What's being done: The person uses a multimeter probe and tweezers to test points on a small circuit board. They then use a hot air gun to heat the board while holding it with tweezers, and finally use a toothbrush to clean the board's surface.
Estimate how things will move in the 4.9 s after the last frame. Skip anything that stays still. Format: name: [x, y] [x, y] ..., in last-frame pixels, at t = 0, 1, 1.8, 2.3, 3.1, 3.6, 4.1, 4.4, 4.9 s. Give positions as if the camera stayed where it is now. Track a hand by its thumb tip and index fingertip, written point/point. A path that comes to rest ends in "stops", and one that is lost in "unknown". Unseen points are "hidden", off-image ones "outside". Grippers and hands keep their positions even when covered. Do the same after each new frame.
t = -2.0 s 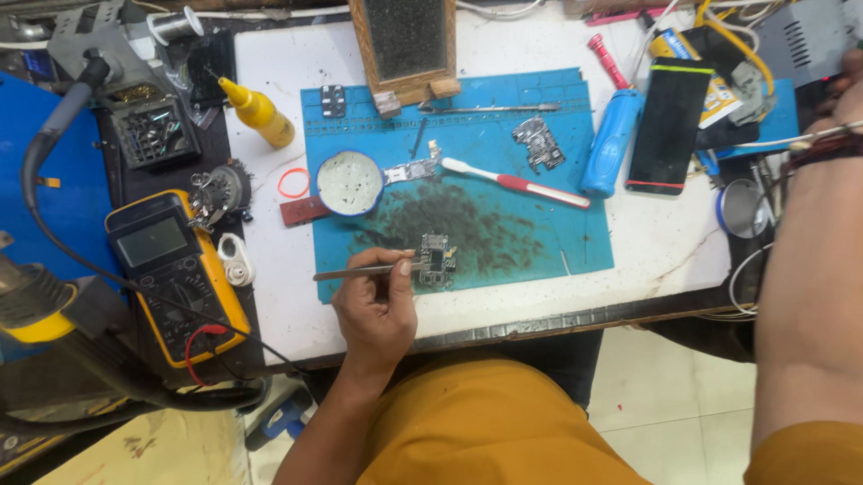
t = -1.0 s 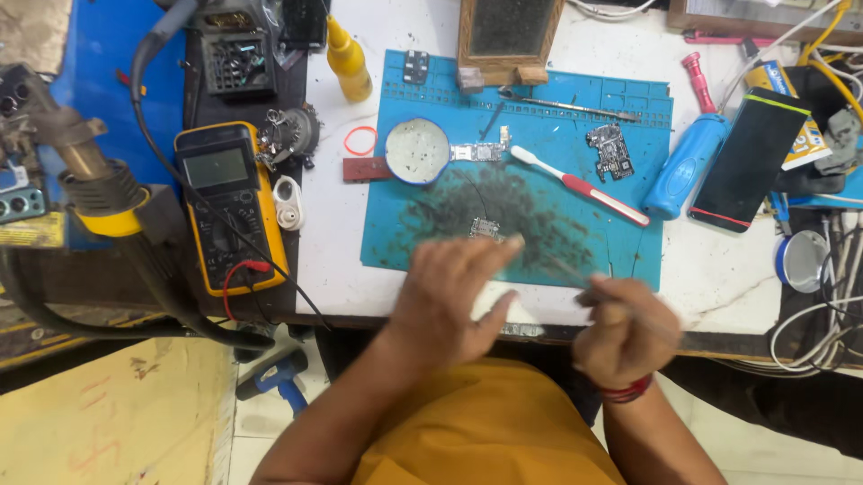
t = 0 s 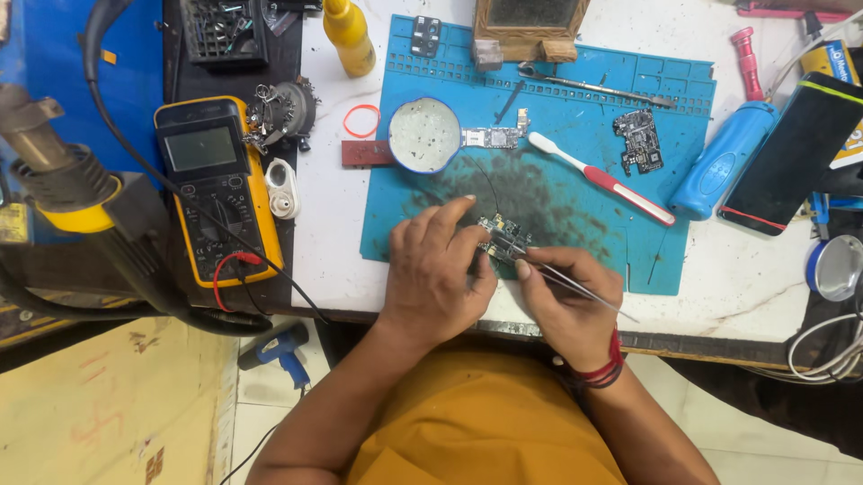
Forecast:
metal tweezers: [573, 284] [562, 281] [570, 280] [561, 278] [528, 269] [551, 273] [576, 307] [501, 357] [533, 298]
small squarish circuit board: [504, 240] [502, 237] [499, 240] [492, 244] [486, 244] [492, 232] stops
black and yellow hot air gun: [81, 217] [81, 217] [81, 217] [81, 217] [81, 217] [81, 217] outside [462, 248] [522, 252]
right hand: [526, 268]/[532, 255] [518, 264]/[526, 253] [527, 262]/[536, 245] [533, 260]/[532, 242] [493, 265]/[516, 229] [530, 267]/[533, 234] [538, 305]/[541, 293] [484, 358]/[485, 342] [479, 295]/[493, 291]

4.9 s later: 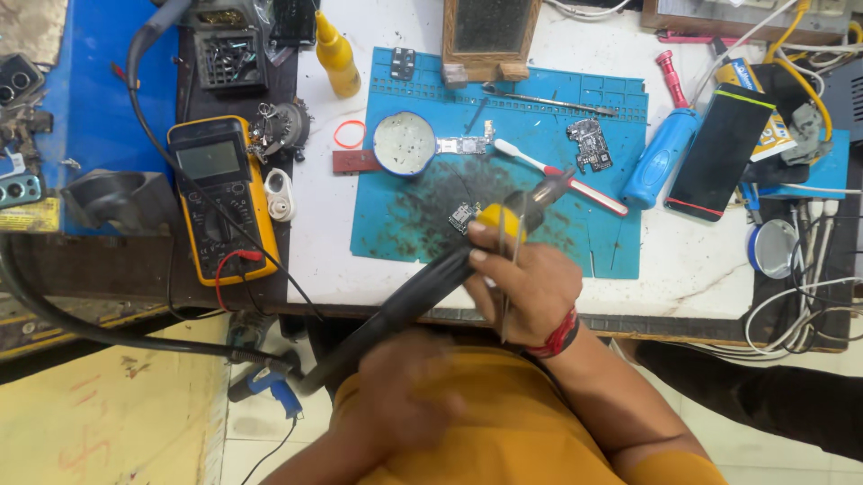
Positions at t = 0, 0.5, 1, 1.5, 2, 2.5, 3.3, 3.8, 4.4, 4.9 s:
metal tweezers: [510, 267] [546, 263] [528, 261] stops
black and yellow hot air gun: [498, 226] [405, 205] [426, 176] stops
left hand: [460, 393]/[434, 346] [349, 209]/[348, 206] [408, 89]/[409, 123] [413, 101]/[417, 129] [413, 102]/[417, 132] [411, 99]/[414, 126] [412, 98]/[415, 131] stops
right hand: [463, 270]/[474, 259] [529, 279]/[549, 237] [512, 258]/[519, 242] [511, 253]/[514, 244] stops

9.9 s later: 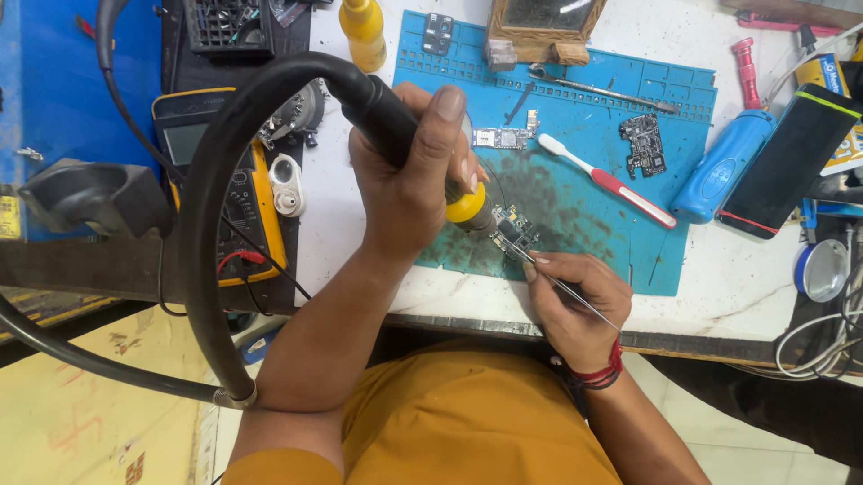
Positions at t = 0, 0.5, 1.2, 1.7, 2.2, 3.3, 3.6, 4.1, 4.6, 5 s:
black and yellow hot air gun: [461, 199] [460, 200] [461, 199] [462, 199] [463, 198] [460, 202] [461, 210] [29, 391] [49, 202] [50, 247]
left hand: [452, 102]/[449, 138] [451, 102]/[449, 136] [449, 103]/[447, 144] [450, 104]/[448, 143] [450, 105]/[447, 150] [449, 104]/[447, 147] [432, 108]/[433, 143] outside/[91, 333] [55, 291]/[67, 221] [140, 285]/[205, 267]
right hand: [532, 268]/[540, 262] [533, 267]/[541, 263] [534, 269]/[542, 264] [533, 268]/[541, 265] [533, 269]/[541, 264] [534, 268]/[542, 264] [537, 268]/[547, 265] [541, 273]/[554, 264] [540, 272]/[553, 263] [540, 265]/[557, 254]

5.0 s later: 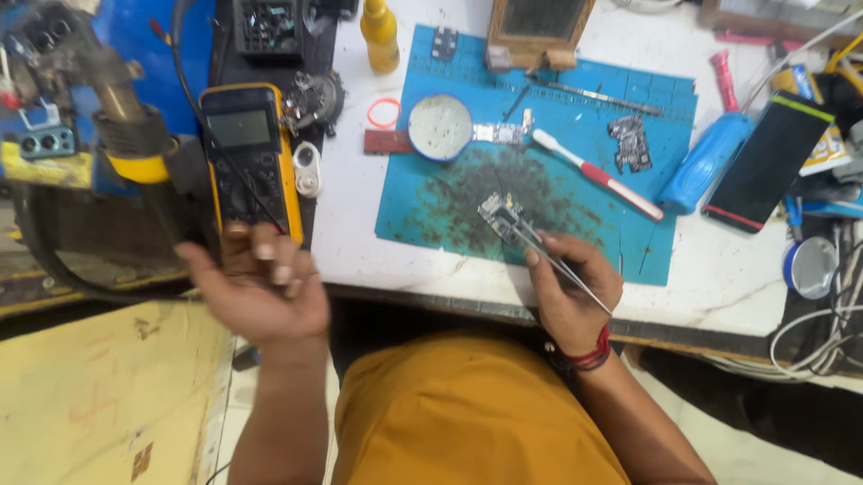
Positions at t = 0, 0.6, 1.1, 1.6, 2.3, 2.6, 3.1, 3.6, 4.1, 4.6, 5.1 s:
metal tweezers: [557, 263] [540, 293] [445, 206] [430, 199] [456, 209] [451, 204] [506, 213] [468, 175] [652, 275] [601, 274] [590, 265]
small squarish circuit board: [504, 218] [504, 218] [501, 231] [500, 219] [501, 221] [501, 221] [499, 221] [496, 173] stops
long narrow circuit board: [500, 133] [500, 133] [500, 133] [500, 133] [500, 133] [502, 147] [524, 149] [506, 231] [508, 222] [504, 229] [491, 225]
red and white toothbrush: [596, 174] [596, 174] [596, 174] [596, 174] [596, 174] [596, 174] [609, 192] [601, 184] stops
left hand: [192, 248]/[245, 238] [486, 276]/[507, 249] [465, 225]/[463, 212] [457, 223]/[453, 207] [476, 236]/[473, 219] [457, 233]/[465, 232] [501, 249]/[479, 232] [488, 221]/[478, 210] [510, 263]/[512, 225] [498, 242]/[505, 216] [485, 243]/[489, 220]
right hand: [533, 256]/[548, 245] [516, 280]/[534, 262] [531, 234]/[528, 209] [489, 248]/[516, 194] [520, 184]/[521, 146] [501, 159]/[506, 140] [532, 164]/[550, 145] [524, 236]/[525, 219] [621, 256]/[614, 245] [567, 257]/[581, 239] [555, 255]/[566, 233]

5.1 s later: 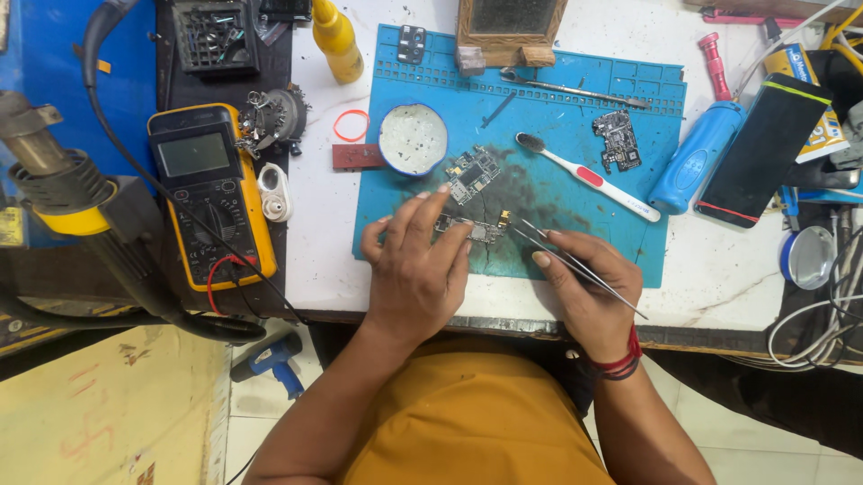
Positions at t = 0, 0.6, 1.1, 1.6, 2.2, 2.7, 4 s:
metal tweezers: [580, 268] [583, 266] [533, 248] [511, 299] [525, 263] [535, 234] [567, 271]
black and yellow hot air gun: [77, 220] [71, 218] [46, 186] [268, 260] [501, 249] [310, 274] [441, 192]
long narrow circuit board: [472, 229] [467, 229] [468, 233] [470, 235] [468, 236] [467, 237] [473, 257]
left hand: [466, 249]/[468, 225] [178, 309]/[131, 297] [154, 295]/[106, 285] [297, 337]/[252, 320] [443, 392]/[421, 339] [203, 392]/[200, 339] [419, 104]/[405, 138]
right hand: [542, 258]/[553, 235] [551, 247]/[559, 223] [487, 262]/[511, 220] [478, 286]/[474, 277] [436, 308]/[439, 294] [456, 266]/[519, 211] [540, 267]/[547, 243]

